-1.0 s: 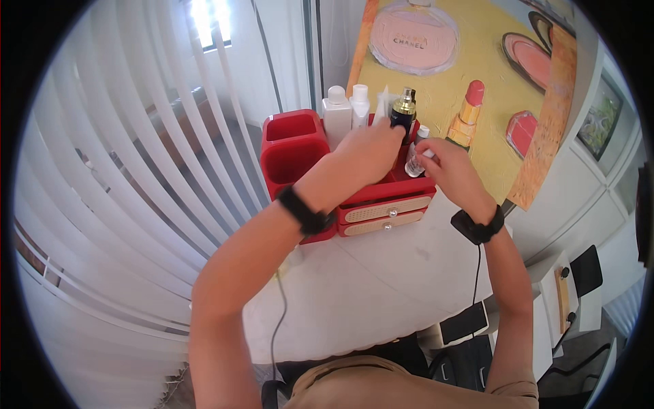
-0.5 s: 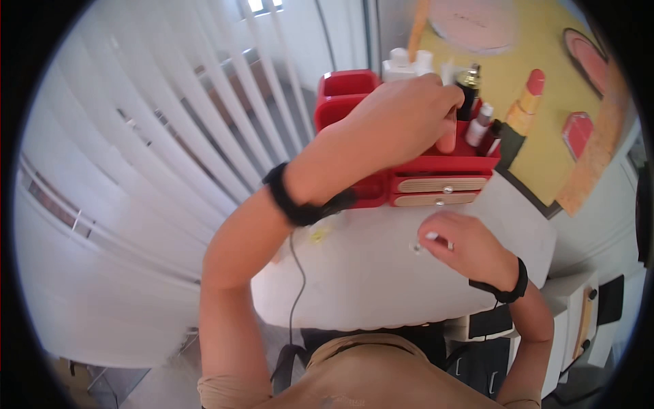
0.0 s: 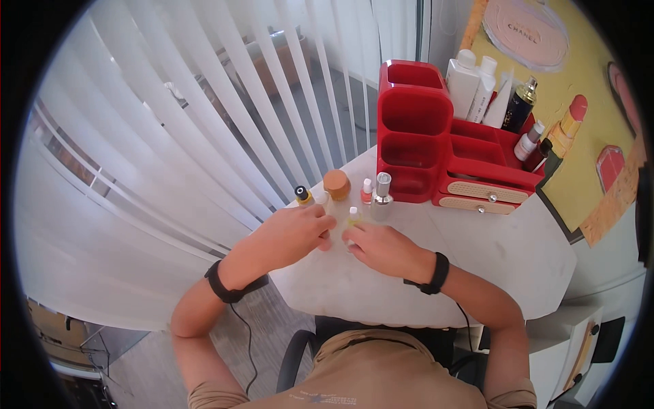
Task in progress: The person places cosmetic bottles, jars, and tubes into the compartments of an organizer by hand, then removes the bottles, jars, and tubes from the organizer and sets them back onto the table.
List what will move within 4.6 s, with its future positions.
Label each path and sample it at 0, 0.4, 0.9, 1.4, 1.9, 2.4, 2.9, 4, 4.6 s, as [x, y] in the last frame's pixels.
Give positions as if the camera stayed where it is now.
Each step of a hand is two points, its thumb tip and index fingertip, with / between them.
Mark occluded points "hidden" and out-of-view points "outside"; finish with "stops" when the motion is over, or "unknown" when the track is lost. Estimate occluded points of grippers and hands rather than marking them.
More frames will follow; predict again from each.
pink cosmetic bottle: [325, 241] [325, 241] [319, 238] [313, 235] stops
small white bottle with silver cap: [528, 141] [528, 141] [533, 150] [519, 161] [435, 195] [348, 228] [285, 249] hidden hidden
small brown bottle with black cap: [538, 155] [538, 155] [543, 151] [494, 245] [384, 220] [376, 223] stops
square white bottle: [461, 84] [461, 84] [461, 84] [461, 84] [461, 84] [461, 84] [461, 84] [461, 89] [485, 132]
flat white lotion bottle: [482, 90] [482, 90] [482, 90] [482, 90] [482, 90] [482, 90] [482, 90] [524, 90] [470, 236]
left hand: [325, 242]/[325, 230] [339, 241]/[341, 222] [535, 143]/[538, 128] [528, 143]/[527, 133] [363, 252]/[365, 243] [306, 263]/[313, 260] [280, 251]/[288, 238] [477, 64]/[472, 52] [510, 124]/[503, 98]
right hand: [355, 247]/[353, 242] [445, 220]/[442, 197] [545, 150]/[552, 139] [493, 252]/[502, 223] [382, 232]/[384, 208] [386, 239]/[389, 215] [408, 229]/[411, 214] [536, 54]/[534, 44] [471, 235]/[472, 221]

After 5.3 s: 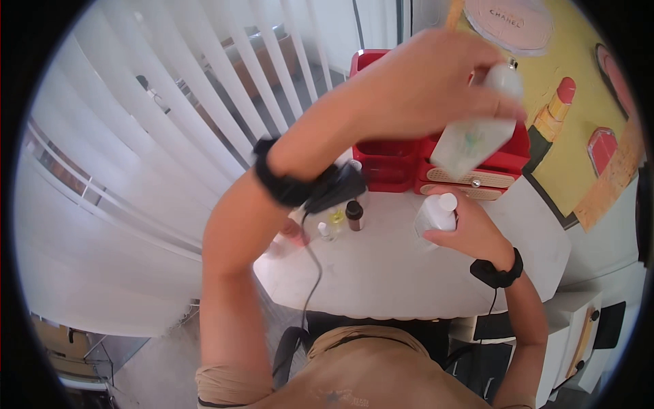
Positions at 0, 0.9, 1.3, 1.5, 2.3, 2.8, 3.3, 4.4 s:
square white bottle: [476, 125] [283, 257] [278, 258] [289, 260] stops
flat white lotion bottle: [436, 217] [388, 218] stops
large white tube with grey print: [478, 82] [478, 82] [471, 84] [466, 73] [415, 209] stops
dark bottle with gold cap: [499, 89] [499, 89] [499, 89] [499, 89] [499, 89] [498, 89] [479, 159] [337, 245]
left hand: [504, 126]/[485, 95] [289, 277]/[298, 253] [271, 271]/[266, 255] [291, 304]/[290, 296] [375, 318]/[379, 308] [377, 308]/[380, 300] [379, 314]/[381, 305] [378, 319]/[375, 313]
right hand: [430, 230]/[433, 191] [465, 114]/[471, 89] [475, 54]/[482, 55] [480, 60]/[491, 68] [451, 180]/[454, 160] [493, 75]/[506, 60] [493, 167]/[503, 94] [477, 67]/[483, 64]

